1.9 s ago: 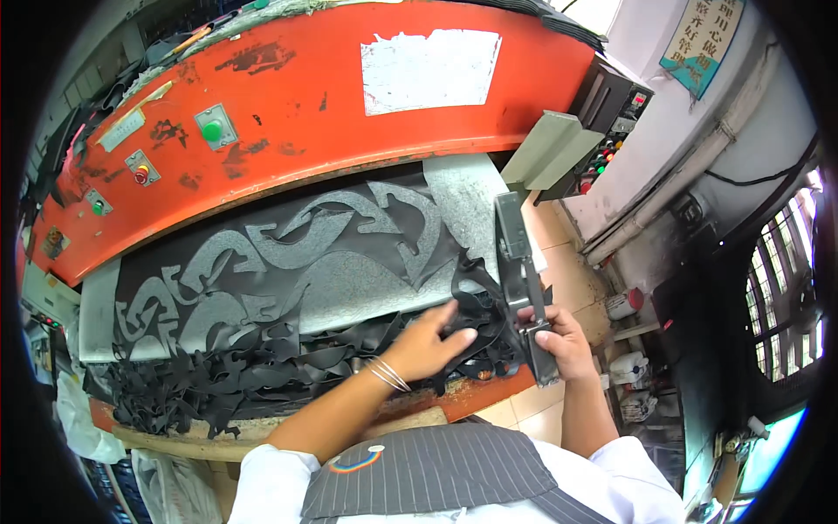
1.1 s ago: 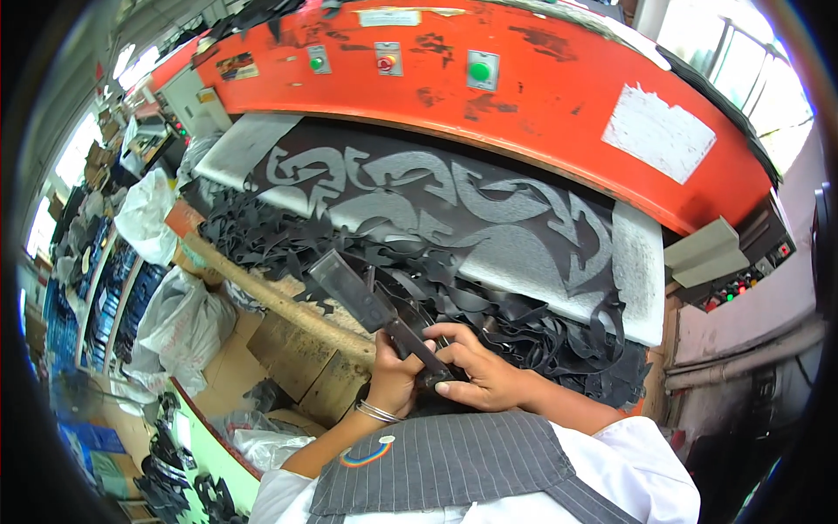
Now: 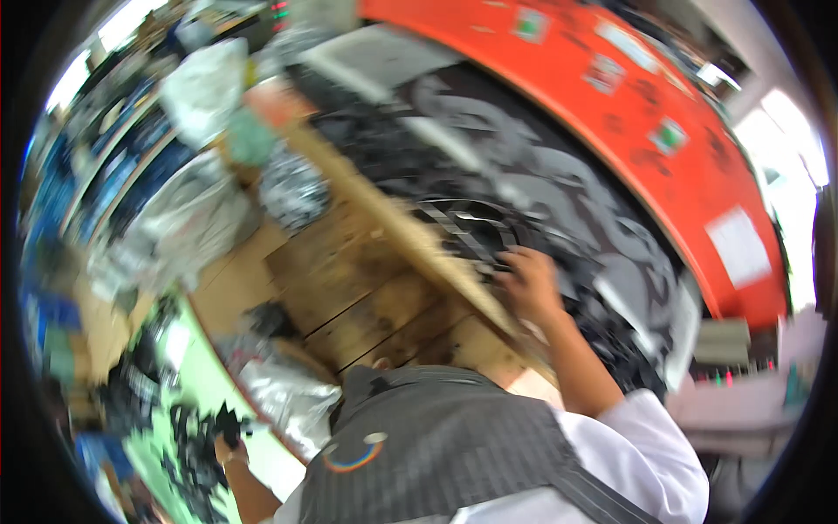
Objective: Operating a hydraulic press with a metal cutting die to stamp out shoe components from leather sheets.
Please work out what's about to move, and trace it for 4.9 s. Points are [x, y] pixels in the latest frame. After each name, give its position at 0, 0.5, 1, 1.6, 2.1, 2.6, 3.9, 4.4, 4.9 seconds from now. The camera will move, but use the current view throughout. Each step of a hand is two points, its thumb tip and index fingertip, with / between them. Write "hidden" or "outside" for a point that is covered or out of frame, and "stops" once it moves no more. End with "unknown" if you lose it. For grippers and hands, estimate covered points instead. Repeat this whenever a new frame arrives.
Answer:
large curved metal cutting die: [471, 238] [500, 212] stops
small oval metal cutting die: hidden [551, 281] [551, 281] [551, 281] [558, 264] [554, 270] [569, 345] [587, 175] [579, 177]
left hand: [237, 435]/[228, 432] [196, 309]/[193, 297] [473, 214]/[477, 209] [551, 278]/[561, 281] [563, 253]/[563, 252] [557, 248]/[557, 250] [581, 190]/[580, 191] [564, 170]/[576, 155] [563, 170]/[571, 162]
right hand: [507, 274]/[511, 258] [560, 291]/[561, 280] [562, 313]/[568, 311] [600, 328]/[611, 318] [583, 334]/[583, 320] [574, 295]/[574, 291] [582, 343]/[584, 334] [597, 173]/[593, 179] [578, 188]/[591, 175]

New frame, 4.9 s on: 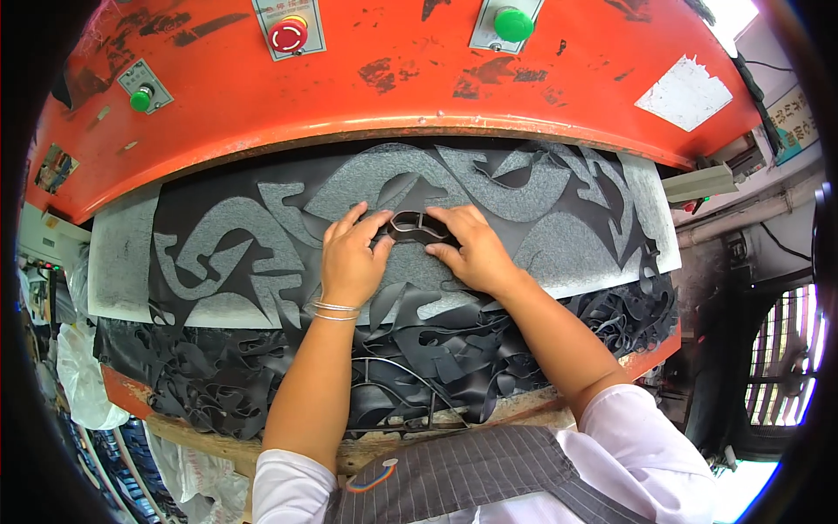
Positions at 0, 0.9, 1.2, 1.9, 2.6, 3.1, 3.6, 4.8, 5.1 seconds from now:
small oval metal cutting die: [418, 225] [423, 226] [423, 226] [423, 226] [478, 227] [484, 272] hidden [461, 208] [564, 193]
left hand: [389, 242]/[388, 216] [102, 208]/[113, 207] [268, 382]/[258, 388] [367, 452]/[361, 453] [342, 419]/[336, 430] [82, 188]/[95, 217] [87, 313]/[104, 307] [320, 438]/[311, 434] [314, 439]/[314, 430]
right hand: [429, 251]/[431, 213] [555, 141]/[572, 129] [475, 379]/[494, 363] [429, 255]/[459, 223] [475, 242]/[486, 214] [543, 126]/[576, 121] [563, 252]/[595, 242] [468, 229]/[484, 200] [566, 210]/[581, 192]

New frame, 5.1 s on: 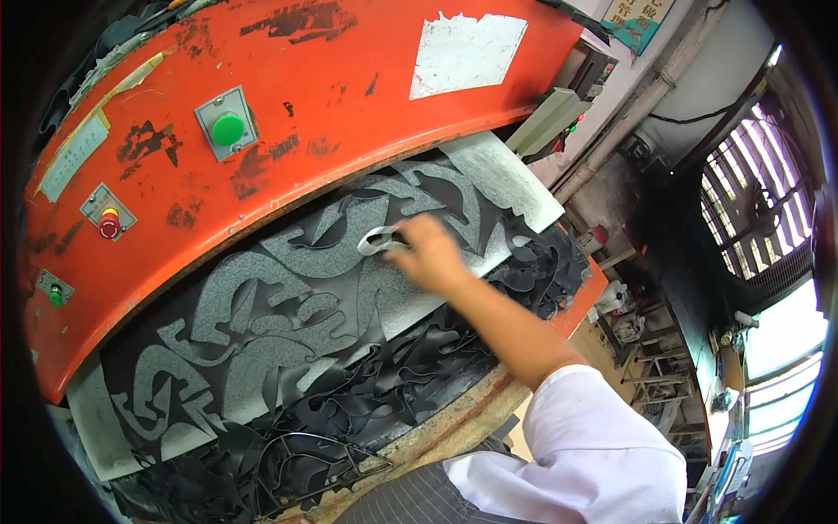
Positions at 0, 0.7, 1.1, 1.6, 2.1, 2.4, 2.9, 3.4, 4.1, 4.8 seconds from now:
small oval metal cutting die: [381, 241] [375, 221] [387, 223] [402, 225] [415, 227] [406, 232] [430, 197] [421, 209] [434, 191] [443, 179]
left hand: [307, 523]/[300, 517] [177, 458]/[167, 447] [98, 403]/[74, 390] [332, 513]/[327, 511] [329, 508]/[322, 507] [325, 502]/[320, 499] [331, 512]/[325, 510] [120, 395]/[103, 384] [368, 513]/[355, 498] [395, 506]/[389, 511]
right hand: [391, 255]/[397, 230] [380, 258]/[396, 214] [260, 275]/[286, 251] [432, 467]/[427, 444] [410, 238]/[422, 213] [405, 249]/[418, 227] [427, 214]/[441, 189] [272, 249]/[288, 198] [327, 355]/[337, 337] [442, 187]/[465, 182]

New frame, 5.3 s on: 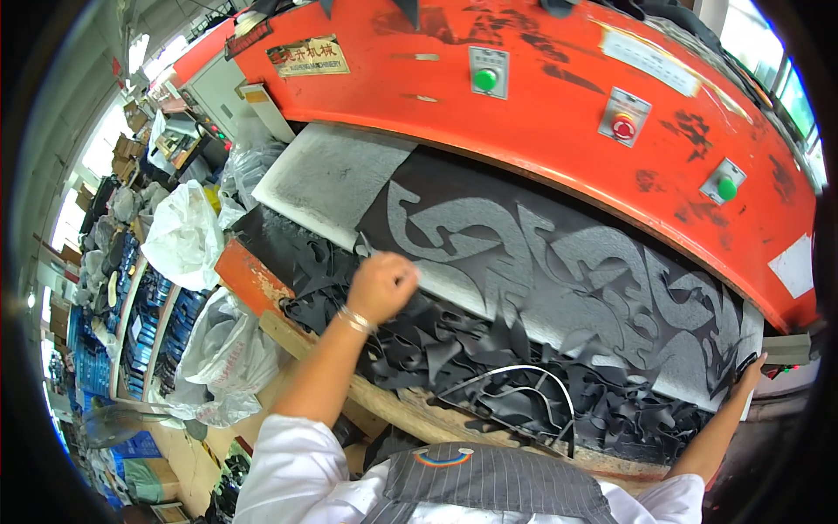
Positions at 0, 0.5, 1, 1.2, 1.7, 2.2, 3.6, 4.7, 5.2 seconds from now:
small oval metal cutting die: [746, 365] [383, 226] [375, 226] [371, 231] hidden hidden hidden hidden hidden
small black leather cutouts: hidden hidden hidden hidden hidden hidden [363, 321] [411, 430] outside
left hand: [408, 279]/[404, 277] [368, 239]/[361, 210] [367, 239]/[356, 206] [351, 232]/[338, 204] [409, 180]/[402, 189] [358, 343]/[350, 344] [373, 337]/[374, 329] [390, 431]/[395, 425] outside
right hand: [779, 338]/[773, 340] [388, 244]/[398, 221] [380, 249]/[386, 216] [410, 247]/[432, 207] [784, 273]/[800, 292] [559, 230]/[582, 197] [440, 239]/[448, 215] [473, 294]/[468, 283] unknown

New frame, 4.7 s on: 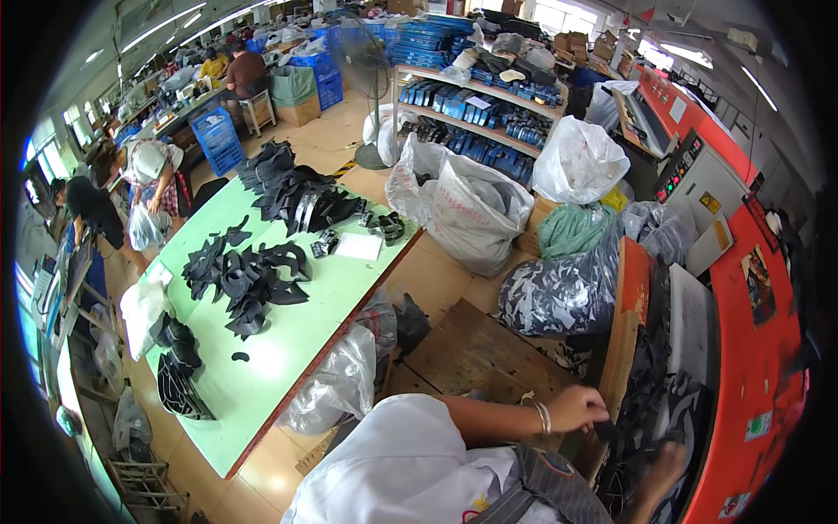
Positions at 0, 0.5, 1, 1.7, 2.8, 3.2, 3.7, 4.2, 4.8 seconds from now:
black leather sheet: [674, 426] [674, 426] [674, 426] [674, 426] [658, 483] [649, 486] [644, 499] [642, 507] [630, 508]
small black leather cutouts: [605, 430] [285, 312] hidden hidden hidden hidden hidden hidden hidden
left hand: [606, 413]/[602, 413] [282, 314]/[283, 323] [488, 288]/[481, 270] [622, 247]/[630, 241] [709, 354]/[705, 346] [694, 337]/[691, 328] [684, 311]/[681, 304] [658, 417]/[672, 406] [646, 401]/[649, 390]

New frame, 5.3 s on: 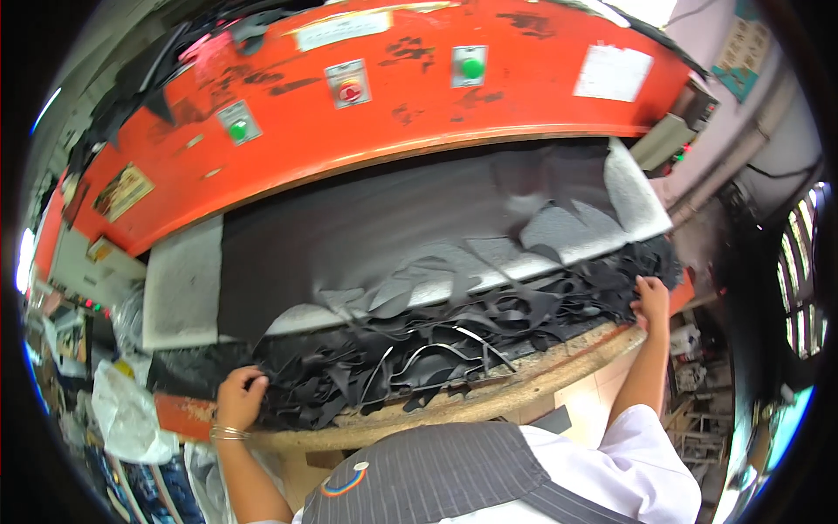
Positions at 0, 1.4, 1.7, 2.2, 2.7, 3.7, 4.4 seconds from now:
large curved metal cutting die: [439, 360] [439, 371] [440, 369] [466, 458] [249, 289] [256, 292] [256, 288]
left hand: [262, 381]/[257, 374] [218, 305]/[203, 295] [253, 320]/[243, 294] [227, 325]/[226, 308] [225, 322]/[205, 297] [215, 319]/[208, 297] [218, 287]/[206, 261]
right hand: [638, 276]/[637, 282] [421, 400]/[439, 393] [393, 387]/[426, 392] [475, 497]/[489, 430] [267, 319]/[255, 311] [292, 290]/[273, 258] [284, 308]/[292, 281]

